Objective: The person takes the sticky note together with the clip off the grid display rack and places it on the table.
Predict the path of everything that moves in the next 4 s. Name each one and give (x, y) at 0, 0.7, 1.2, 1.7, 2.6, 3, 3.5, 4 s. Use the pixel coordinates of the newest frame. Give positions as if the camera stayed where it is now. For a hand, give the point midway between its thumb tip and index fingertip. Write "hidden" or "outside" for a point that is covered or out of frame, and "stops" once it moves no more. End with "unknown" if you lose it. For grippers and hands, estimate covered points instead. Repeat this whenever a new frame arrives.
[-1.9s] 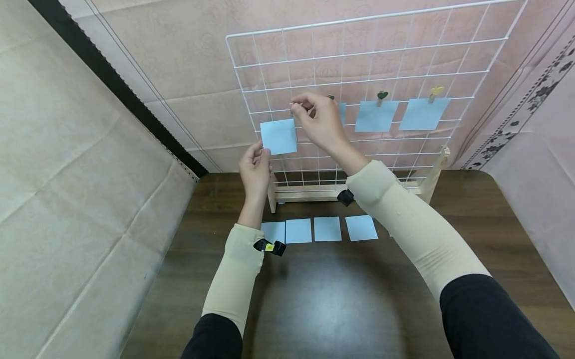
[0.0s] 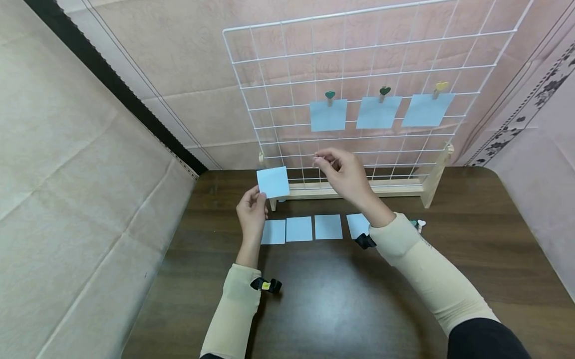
light blue sticky note: (273, 182) (271, 192) (274, 201) (273, 211) (275, 223) (275, 227) (274, 234) (272, 239)
pink heart wooden clip: (315, 162) (346, 176) (366, 188) (378, 199) (385, 216) (388, 221) (390, 225) (390, 228)
left hand: (260, 190) (258, 199) (261, 208) (261, 218) (262, 231) (262, 234) (260, 241) (258, 245)
right hand: (312, 158) (345, 170) (365, 185) (377, 195) (385, 210) (388, 214) (390, 218) (390, 222)

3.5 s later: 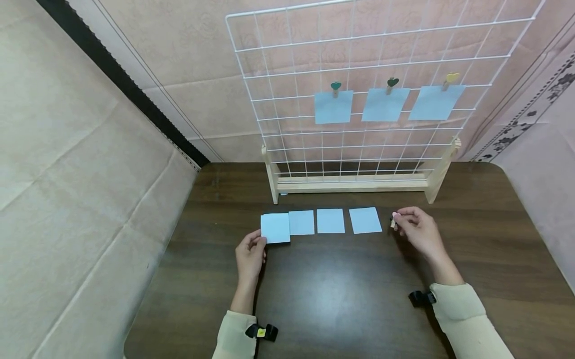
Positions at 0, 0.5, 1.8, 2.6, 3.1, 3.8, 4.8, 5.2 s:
light blue sticky note: (276, 228) (273, 233) (272, 243) (272, 248) (272, 250) (273, 251) (280, 255) (280, 255)
pink heart wooden clip: (394, 220) (394, 224) (392, 231) (394, 236) stops
left hand: (262, 234) (259, 239) (260, 247) (261, 252) (260, 254) (258, 253) (279, 235) (286, 218)
right hand: (394, 214) (394, 218) (390, 226) (393, 231) (394, 230) (397, 230) (385, 210) (373, 188)

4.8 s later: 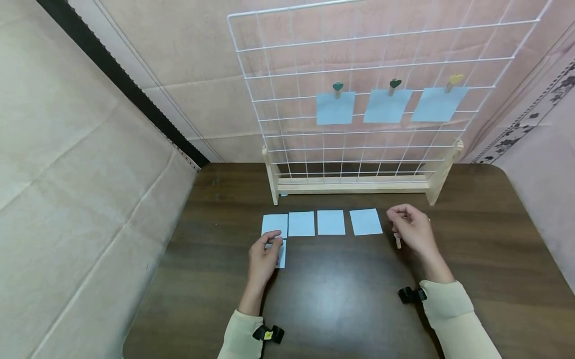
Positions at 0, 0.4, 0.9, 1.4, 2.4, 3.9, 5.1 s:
left hand: (279, 236) (287, 220) (296, 193) (300, 172) (308, 139) (315, 114) (316, 118)
right hand: (387, 211) (375, 189) (364, 164) (357, 139) (349, 101) (334, 83) (338, 82)

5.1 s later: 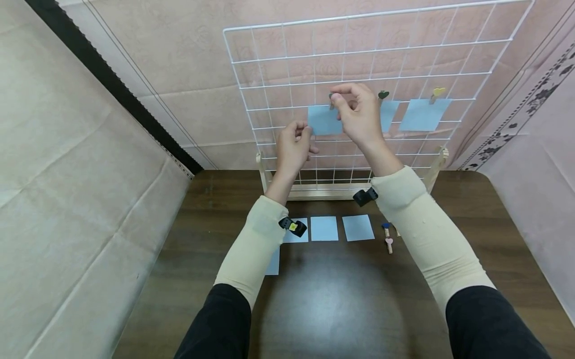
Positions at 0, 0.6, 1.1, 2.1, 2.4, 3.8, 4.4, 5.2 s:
light blue sticky note: (324, 120) (326, 127) (319, 138) (313, 159) (311, 166) (297, 197) (295, 204) (293, 218)
teal heart wooden clip: (332, 99) (339, 102) (350, 112) (365, 141) (371, 149) (387, 191) (390, 203) (394, 220)
left hand: (308, 126) (307, 132) (301, 143) (296, 165) (295, 171) (282, 202) (280, 209) (279, 223)
right hand: (330, 93) (337, 95) (349, 106) (363, 134) (369, 143) (387, 184) (389, 198) (392, 215)

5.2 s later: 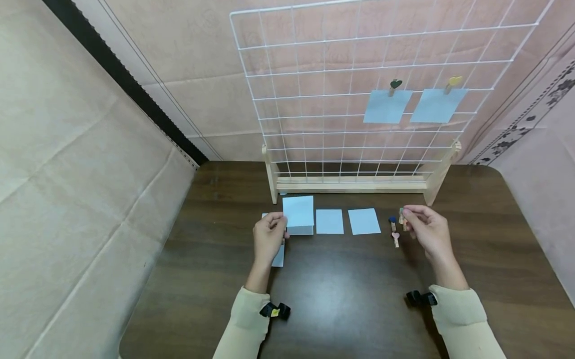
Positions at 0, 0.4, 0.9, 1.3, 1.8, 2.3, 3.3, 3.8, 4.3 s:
light blue sticky note: (298, 211) (297, 218) (300, 222) (299, 231) (300, 236) (301, 241) (300, 248) stops
teal heart wooden clip: (402, 215) (404, 222) (405, 226) (407, 231) (408, 236) stops
left hand: (284, 216) (284, 222) (286, 226) (286, 235) (286, 240) (287, 244) (288, 252) stops
right hand: (400, 210) (403, 216) (404, 221) (405, 226) (406, 230) stops

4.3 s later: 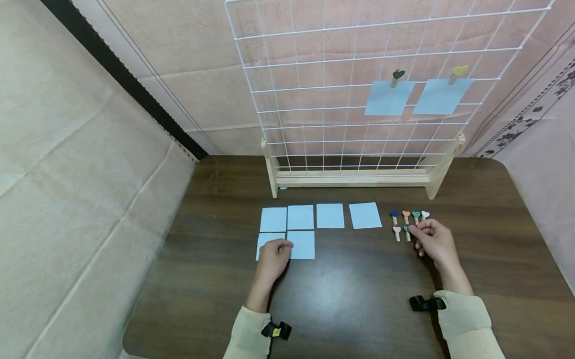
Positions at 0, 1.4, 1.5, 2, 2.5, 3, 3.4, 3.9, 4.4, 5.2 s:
left hand: (290, 245) (325, 196) (327, 191) (336, 169) (348, 147) (357, 126) (360, 116) (363, 106) (370, 106) (364, 108)
right hand: (411, 227) (395, 183) (397, 176) (406, 139) (406, 99) (405, 75) (401, 71) (394, 71) (393, 73) (397, 69)

